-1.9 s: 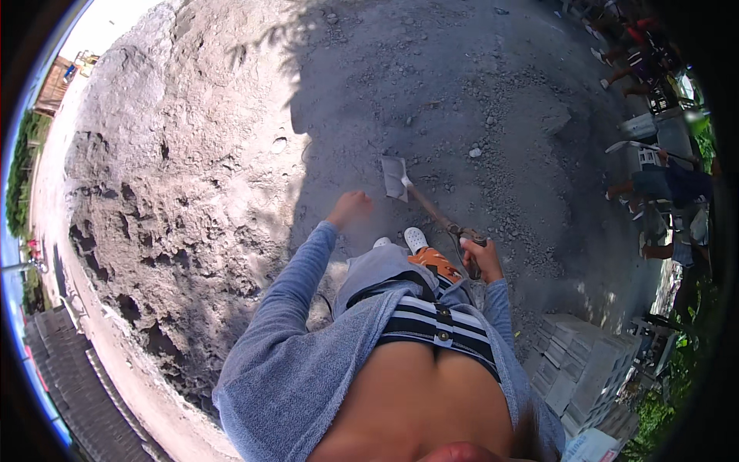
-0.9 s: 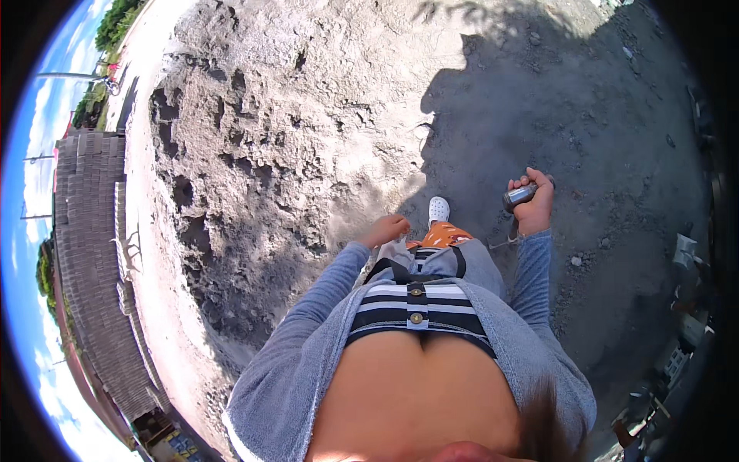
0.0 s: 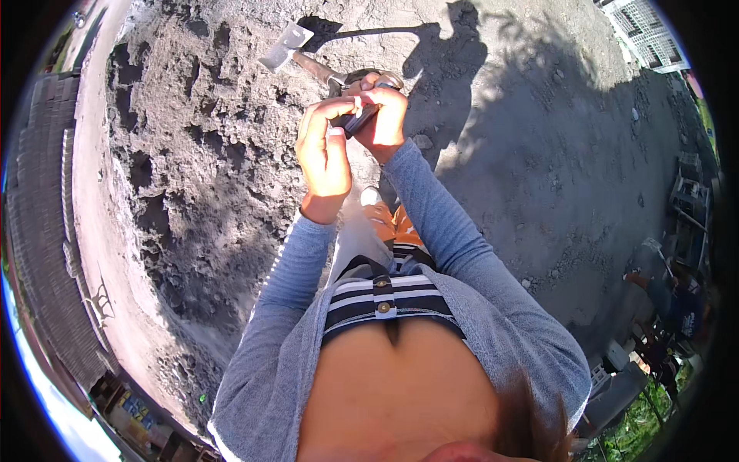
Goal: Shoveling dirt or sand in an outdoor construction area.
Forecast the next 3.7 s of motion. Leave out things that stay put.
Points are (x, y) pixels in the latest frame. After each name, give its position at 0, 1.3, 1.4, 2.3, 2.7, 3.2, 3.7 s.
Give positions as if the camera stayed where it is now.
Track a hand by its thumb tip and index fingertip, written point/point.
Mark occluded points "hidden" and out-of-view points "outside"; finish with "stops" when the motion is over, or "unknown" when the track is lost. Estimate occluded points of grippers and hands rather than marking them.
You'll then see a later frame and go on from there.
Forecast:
metal shovel with D-handle: (314, 69) (290, 12) (293, 15) (312, 47) (346, 73) (462, 179) (495, 287)
left hand: (338, 127)/(351, 105) (351, 31)/(336, 23) (357, 33)/(348, 29) (273, 52)/(285, 52) (312, 59)/(321, 63) (445, 93)/(439, 103) (525, 250)/(515, 243)
right hand: (374, 91)/(367, 88) (343, 25)/(339, 29) (352, 26)/(349, 31) (376, 31)/(384, 40) (447, 109)/(450, 123) (510, 276)/(508, 278) (454, 361)/(452, 360)

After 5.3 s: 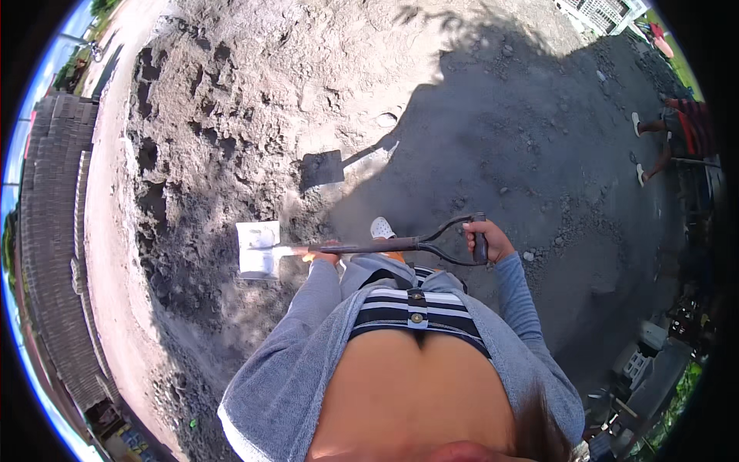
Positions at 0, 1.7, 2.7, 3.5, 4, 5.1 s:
metal shovel with D-handle: (352, 247) (234, 27) (272, 47) (291, 73) (345, 89) (555, 258)
left hand: (311, 248)/(324, 240) (249, 34)/(249, 38) (247, 76)/(259, 87) (293, 83)/(300, 90) (344, 77)/(346, 90) (578, 243)/(562, 252)
right hand: (467, 226)/(471, 229) (248, 32)/(247, 33) (312, 52)/(313, 54) (339, 60)/(348, 65) (408, 117)/(415, 125) (462, 280)/(460, 278)

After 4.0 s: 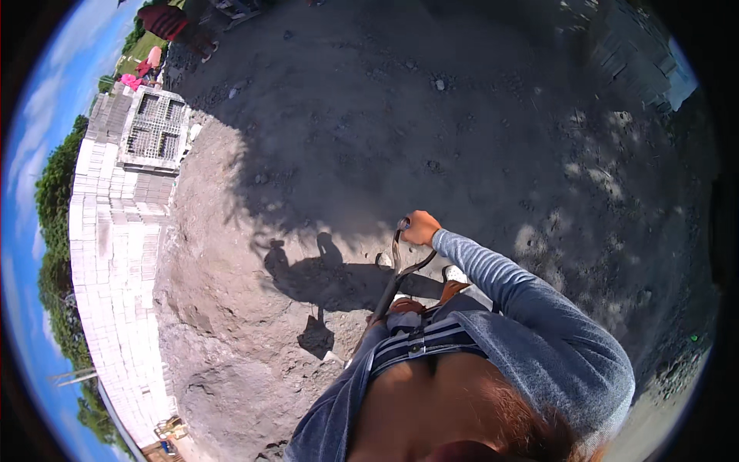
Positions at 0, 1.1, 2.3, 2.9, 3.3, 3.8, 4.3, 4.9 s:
metal shovel with D-handle: (382, 308) (448, 62) (494, 261) (376, 371) (339, 398) (315, 427) (346, 358) (337, 383)
left hand: (360, 317)/(373, 310) (423, 46)/(436, 58) (477, 275)/(481, 265) (375, 381)/(379, 366) (352, 397)/(353, 390) (317, 433)/(317, 426) (387, 403)/(391, 399) (365, 383)/(379, 370)
right hand: (405, 234)/(408, 227) (512, 136)/(511, 138) (483, 157)/(480, 152) (382, 347)/(375, 333) (354, 372)/(353, 362) (314, 420)/(309, 410) (349, 312)/(349, 309) (343, 339)/(341, 335)

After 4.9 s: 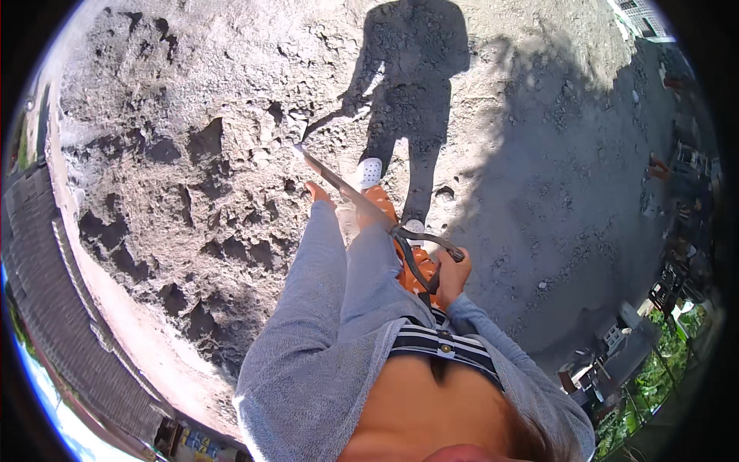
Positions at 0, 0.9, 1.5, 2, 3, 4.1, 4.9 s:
metal shovel with D-handle: (344, 188) (420, 243) (526, 283) (560, 301) (581, 330) (505, 327) (394, 251)
left hand: (309, 179)/(323, 188) (380, 188)/(386, 198) (528, 218)/(517, 223) (563, 269)/(550, 271) (588, 330)/(576, 330) (472, 302)/(476, 286) (390, 290)/(398, 273)
right hand: (443, 253)/(450, 251) (492, 313)/(490, 312) (538, 347)/(534, 348) (531, 362)/(529, 364) (516, 366)/(515, 366) (566, 344)/(565, 345) (406, 272)/(412, 251)

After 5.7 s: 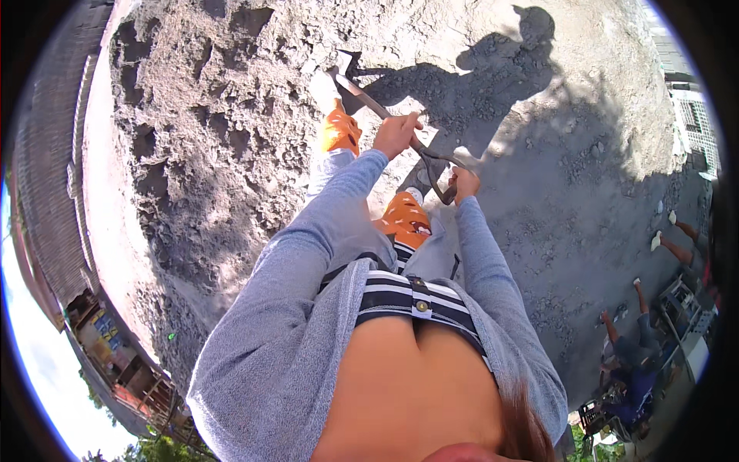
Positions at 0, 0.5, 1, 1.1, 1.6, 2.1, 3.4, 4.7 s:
metal shovel with D-handle: (379, 111) (344, 75) (367, 110) (366, 119) (332, 159) (437, 285) (476, 350) (313, 254)
left hand: (411, 113)/(418, 128) (314, 96)/(336, 110) (348, 104)/(366, 115) (346, 103)/(363, 116) (317, 108)/(325, 115) (447, 210)/(451, 219) (500, 317)/(491, 329) (272, 196)/(298, 190)
right hand: (456, 164)/(457, 165) (427, 122)/(437, 124) (457, 163)/(462, 166) (456, 191)/(461, 194) (407, 281)/(409, 281) (426, 378)/(422, 379) (405, 383)/(404, 383) (423, 354)/(427, 345)

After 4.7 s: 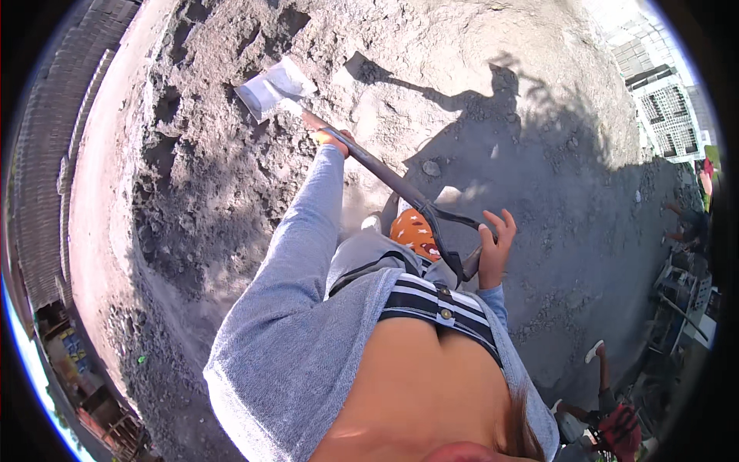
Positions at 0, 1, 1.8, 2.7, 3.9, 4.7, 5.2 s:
metal shovel with D-handle: (360, 155) outside (247, 8) (276, 45) (332, 97) (463, 237) (491, 308)
left hand: (311, 131)/(336, 128) outside/(294, 4) (263, 22)/(267, 30) (257, 69)/(267, 69) (311, 84)/(315, 83) (452, 162)/(454, 162) (498, 238)/(501, 241)
right hand: (488, 229)/(489, 221) outside (279, 19)/(285, 19) (339, 82)/(340, 89) (417, 170)/(420, 172) (495, 342)/(490, 345) (476, 398)/(473, 399)

